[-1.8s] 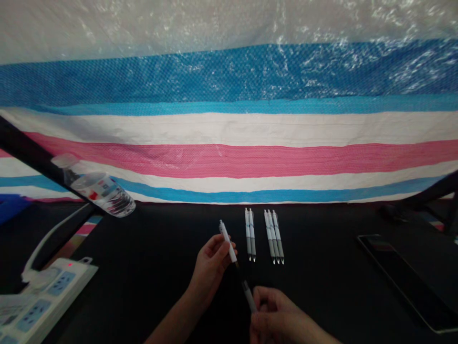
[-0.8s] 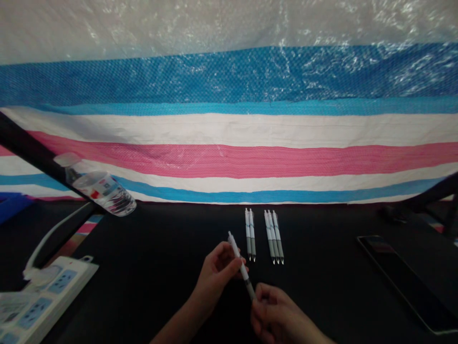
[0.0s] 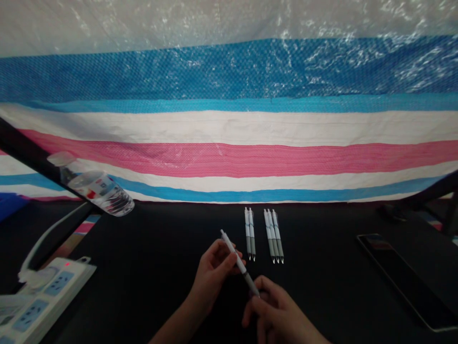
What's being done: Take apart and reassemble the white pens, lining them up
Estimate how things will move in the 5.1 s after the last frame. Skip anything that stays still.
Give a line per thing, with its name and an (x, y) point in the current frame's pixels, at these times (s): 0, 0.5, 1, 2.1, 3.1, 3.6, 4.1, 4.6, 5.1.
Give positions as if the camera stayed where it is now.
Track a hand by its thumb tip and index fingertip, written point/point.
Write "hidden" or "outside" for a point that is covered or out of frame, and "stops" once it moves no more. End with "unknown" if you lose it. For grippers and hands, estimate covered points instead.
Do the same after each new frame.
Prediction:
white pen with grey grip: (240, 266) (241, 263) (240, 264) (241, 276) (241, 247) (246, 235) stops
white pen with grey grip: (269, 235) (269, 235) (269, 235) (269, 235) (269, 235) (269, 235) (269, 235) (268, 243) (271, 247)
left hand: (239, 253)/(235, 249) (239, 254)/(235, 250) (239, 256)/(235, 250) (243, 257)/(233, 234) (245, 238)/(238, 214) (244, 243)/(240, 222) (254, 266)/(264, 246) (251, 266)/(262, 248) (242, 269)/(251, 258)
right hand: (251, 288)/(250, 302) (255, 284)/(255, 306) (258, 281)/(256, 311) (254, 278)/(250, 298) (254, 280)/(249, 297) (257, 285)/(255, 290) (269, 272)/(258, 258) (264, 271)/(266, 276) (271, 273)/(266, 274)

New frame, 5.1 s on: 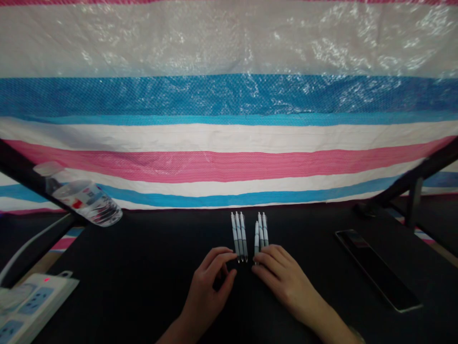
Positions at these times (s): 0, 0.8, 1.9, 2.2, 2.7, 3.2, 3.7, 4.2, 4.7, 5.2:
white pen with grey grip: (256, 246) (236, 267) (238, 272) (238, 272) (236, 271) (235, 266) (235, 264) (234, 275) stops
left hand: (231, 270)/(239, 258) (226, 261)/(221, 257) (222, 257)/(218, 258) (221, 257)/(217, 258) (220, 257)/(216, 258) (206, 248)/(203, 251) (205, 248)/(201, 251) (226, 267)/(222, 269) stops
right hand: (258, 271)/(253, 272) (258, 273)/(248, 279) (259, 275)/(258, 300) (259, 275)/(258, 300) (258, 276)/(258, 297) (262, 280)/(268, 287) (264, 277)/(270, 285) (253, 288)/(255, 293) (255, 286)/(255, 291) (257, 286)/(254, 304)

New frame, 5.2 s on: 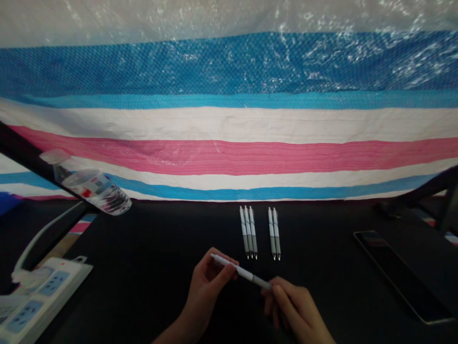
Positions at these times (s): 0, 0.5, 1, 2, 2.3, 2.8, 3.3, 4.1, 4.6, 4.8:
white pen with grey grip: (243, 273) (243, 273) (238, 280) (237, 275) (236, 266) (240, 233) stops
white pen with grey grip: (272, 233) (272, 233) (272, 233) (272, 233) (272, 233) (272, 233) (272, 233) (291, 269) (253, 279) (249, 282)
left hand: (234, 264)/(231, 266) (234, 262)/(234, 262) (240, 257)/(232, 240) (236, 252)/(226, 237) (236, 244)/(226, 226) (242, 220)/(236, 206) (243, 272)/(242, 260) (235, 271)/(234, 262) (234, 269)/(235, 269) (230, 267)/(236, 269)
right hand: (268, 286)/(265, 303) (260, 295)/(267, 317) (260, 295)/(252, 294) (261, 293)/(254, 295) (260, 289)/(253, 292) (264, 289)/(256, 291) (273, 266)/(261, 256) (306, 278)/(314, 281) (279, 276)/(271, 287) (269, 288)/(257, 304)

